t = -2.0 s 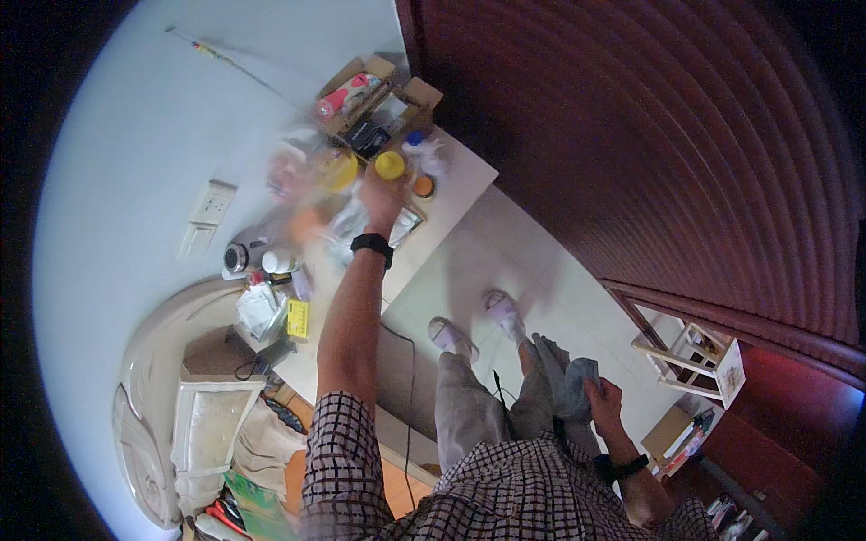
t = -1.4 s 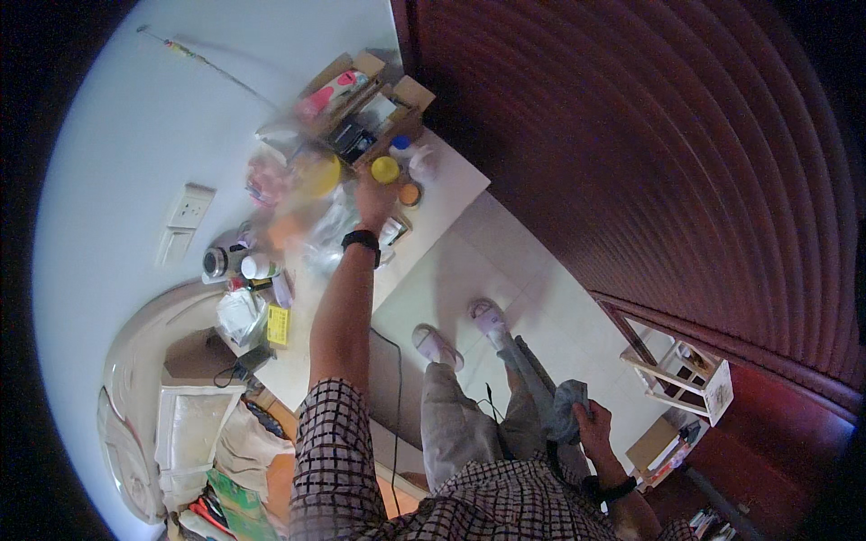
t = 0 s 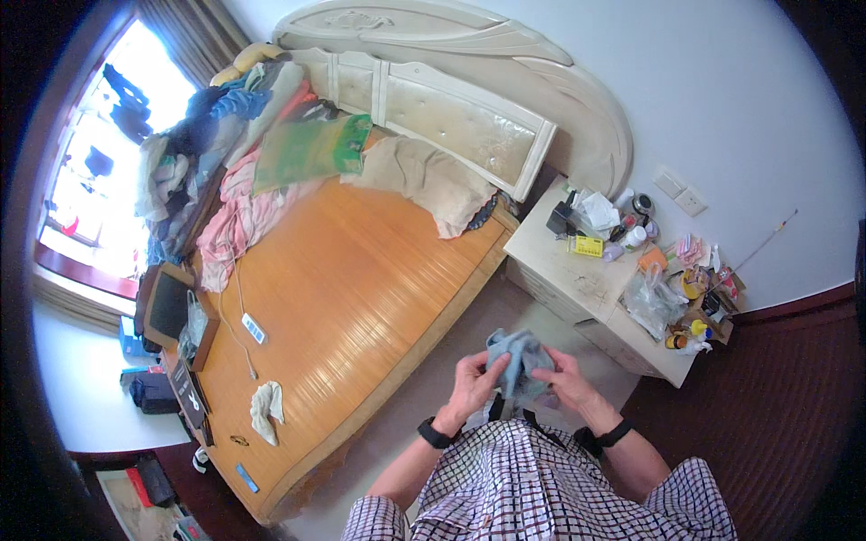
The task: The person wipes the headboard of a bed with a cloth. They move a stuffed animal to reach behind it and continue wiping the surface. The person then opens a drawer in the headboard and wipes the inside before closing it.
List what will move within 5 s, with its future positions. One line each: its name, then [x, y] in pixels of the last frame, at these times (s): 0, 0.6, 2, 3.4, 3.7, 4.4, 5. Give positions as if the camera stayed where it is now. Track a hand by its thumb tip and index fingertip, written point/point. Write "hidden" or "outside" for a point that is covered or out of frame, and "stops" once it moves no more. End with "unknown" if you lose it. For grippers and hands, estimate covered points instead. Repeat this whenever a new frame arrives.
light blue cloth: [518, 362] [484, 326] [202, 412] [218, 390] [312, 349] [395, 313] [391, 318]
left hand: [506, 359]/[511, 360] [435, 323]/[447, 331] [264, 456]/[232, 369] [172, 478]/[148, 457] unknown
right hand: [532, 373]/[529, 347] [513, 301]/[505, 293] unknown

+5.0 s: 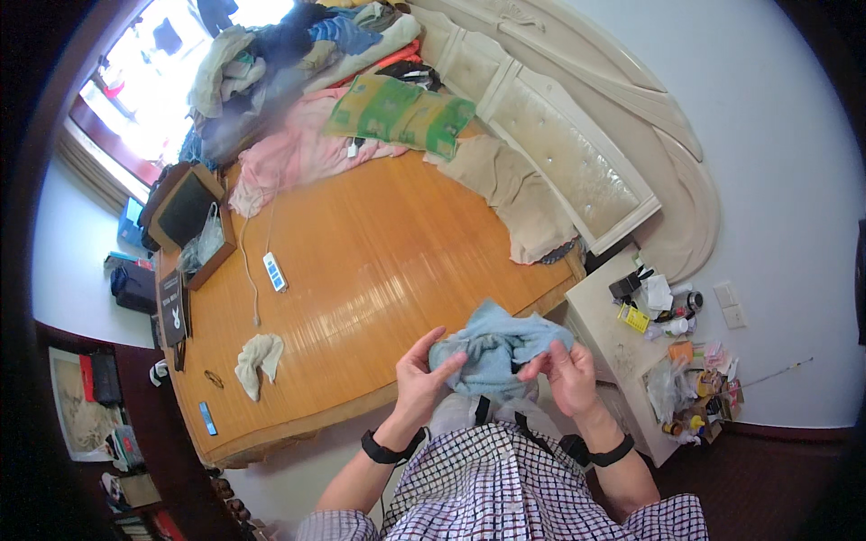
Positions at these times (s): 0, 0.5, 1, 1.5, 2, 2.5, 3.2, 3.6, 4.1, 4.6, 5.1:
light blue cloth: [498, 352] [520, 349] [472, 362] [502, 380] [492, 357] [515, 390] [555, 343] [632, 411] [661, 462] [746, 390] [742, 87]
left hand: [459, 356]/[448, 331] [467, 389]/[457, 367] [490, 385]/[496, 382] [468, 406]/[477, 394] [457, 390]/[455, 380] [475, 425]/[469, 394] [510, 412]/[510, 394] [408, 478]/[409, 476] [421, 483]/[428, 483] [427, 499]/[434, 501] [361, 431]/[368, 434]
right hand: [556, 344]/[536, 358] [658, 335]/[653, 308] [538, 336]/[517, 346] [540, 362]/[531, 348] [559, 361]/[554, 333] [557, 388]/[554, 358] [581, 333]/[565, 326] [632, 396]/[615, 393] [656, 400]/[636, 400] [682, 373]/[658, 378] [647, 319]/[619, 329]

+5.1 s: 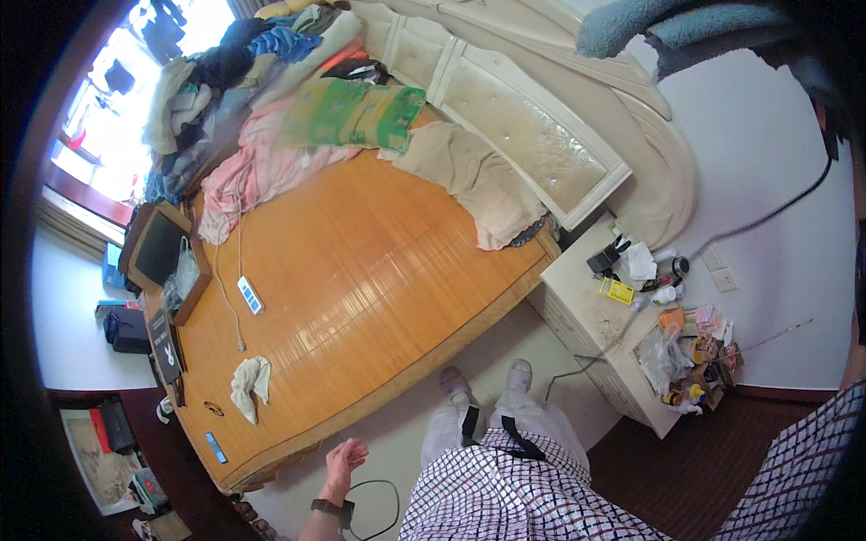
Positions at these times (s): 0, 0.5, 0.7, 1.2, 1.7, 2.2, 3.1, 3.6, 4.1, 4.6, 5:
light blue cloth: [704, 30] [641, 267] [615, 296] [617, 304] [618, 318] [606, 338] [582, 333] [550, 358] [563, 381] [582, 345] [585, 351]
left hand: [351, 443]/[359, 444] [377, 423]/[387, 424] [377, 420]/[386, 422] [398, 407]/[404, 409] [416, 395]/[421, 396] [408, 389]/[415, 392] [440, 425]/[446, 426] [429, 449]/[436, 446] [410, 430]/[417, 431] [420, 418]/[425, 418] [410, 370]/[416, 371]
right hand: [614, 313]/[584, 325] [622, 277]/[592, 288] [617, 275]/[589, 284] [617, 262]/[591, 273] [619, 274]/[591, 285] [615, 296]/[586, 304] [569, 297]/[546, 311] [564, 319]/[537, 336] [566, 339]/[537, 353] [576, 315]/[547, 328] [574, 327]/[546, 336]

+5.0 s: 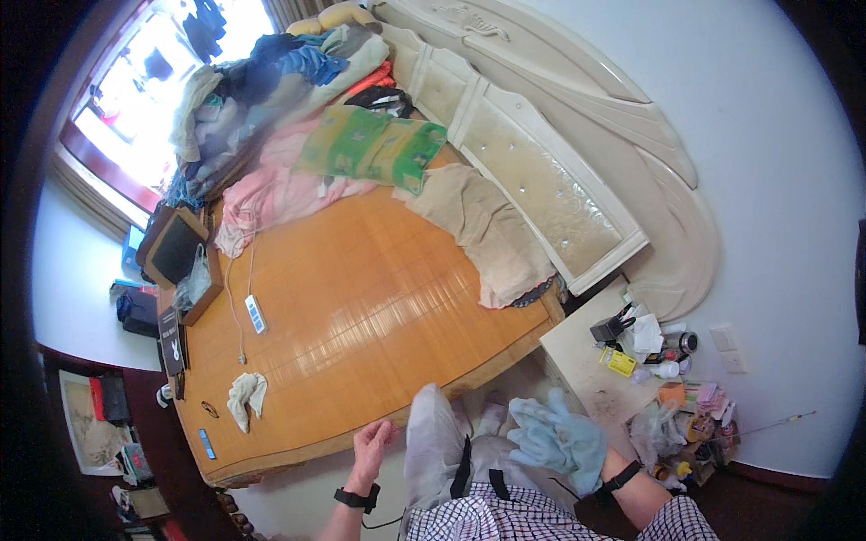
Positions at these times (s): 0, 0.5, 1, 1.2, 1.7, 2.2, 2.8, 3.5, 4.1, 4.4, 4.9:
light blue cloth: [558, 438] [548, 416] [550, 412] [539, 414] [535, 413] [507, 324] [537, 174] [705, 189] [700, 286] [688, 283] [652, 242]
pillow covered with beige towel: [487, 233] [487, 233] [487, 233] [486, 240] [383, 274] [316, 304] stops
left hand: [387, 424]/[394, 424] [369, 320]/[379, 321] [477, 224]/[472, 245] [472, 216]/[466, 232] [344, 246]/[346, 253] [278, 257]/[266, 265] [206, 221]/[201, 221] [229, 159]/[230, 165] [265, 191]/[262, 191] [276, 195]/[274, 194] [303, 179]/[303, 187]
right hand: [550, 414]/[522, 415] [531, 415]/[517, 393] [568, 397]/[548, 388] [556, 397]/[537, 393] [534, 400]/[526, 377] [490, 323]/[468, 302] [522, 169]/[489, 128] [725, 171]/[708, 167] [728, 272]/[715, 263] [703, 270]/[698, 277] [669, 240]/[671, 247]

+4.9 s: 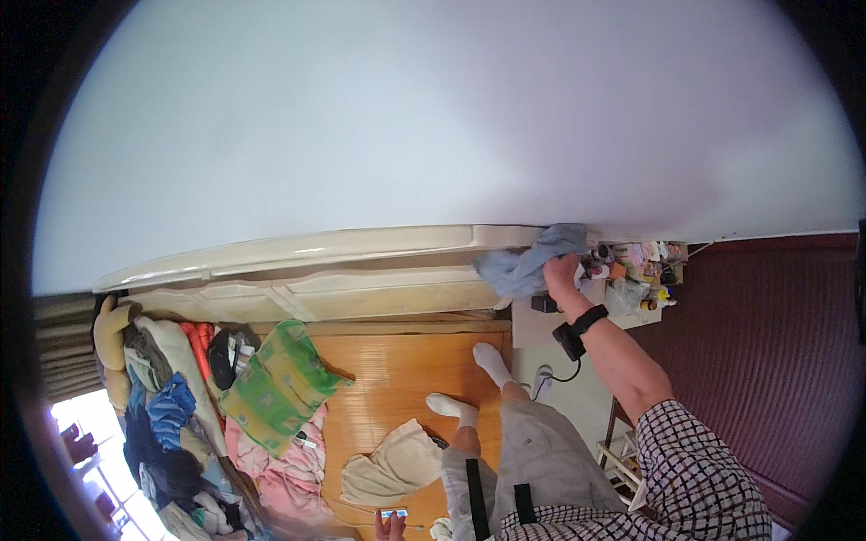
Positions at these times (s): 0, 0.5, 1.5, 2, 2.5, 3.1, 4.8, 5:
light blue cloth: [533, 262] [501, 252] [431, 256] [319, 258] [244, 262] [246, 265] [144, 280] [130, 283]
left hand: [396, 520]/[383, 511] [398, 537]/[386, 529] [392, 522]/[381, 517] [343, 514]/[342, 512] [337, 528]/[337, 526] [333, 524]/[335, 524] [168, 375]/[172, 364] [161, 383]/[166, 374]
right hand: [545, 250]/[547, 245] [499, 254]/[501, 246] [442, 263]/[439, 255] [334, 258]/[326, 250] [253, 266]/[247, 258] [251, 268]/[247, 256] [145, 284]/[144, 279] [131, 288]/[130, 283]

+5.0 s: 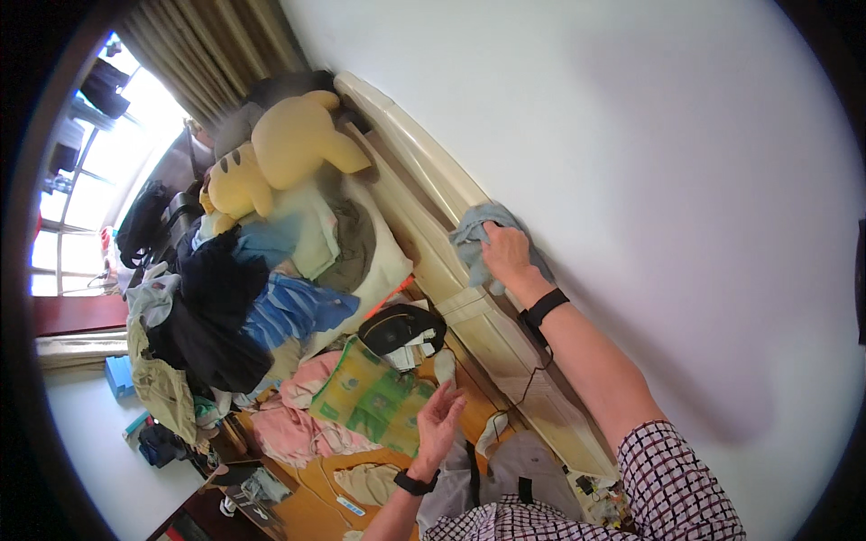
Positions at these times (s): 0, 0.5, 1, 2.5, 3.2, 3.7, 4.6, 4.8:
light blue cloth: [490, 238] [452, 337] [501, 258] [395, 136] [394, 131] [396, 138] [363, 106] [355, 100]
left hand: [462, 401]/[451, 380] [483, 368]/[472, 344] [508, 267]/[506, 263] [420, 128]/[407, 134] [417, 129]/[402, 131] [416, 135]/[407, 134] [375, 97]/[368, 104] [368, 94]/[359, 99]
right hand: [485, 244]/[490, 239] [476, 339]/[484, 326] [533, 314]/[531, 281] [468, 212]/[458, 186] [465, 220]/[458, 187] [464, 224]/[461, 196] [420, 170]/[420, 151] [421, 173]/[422, 153]

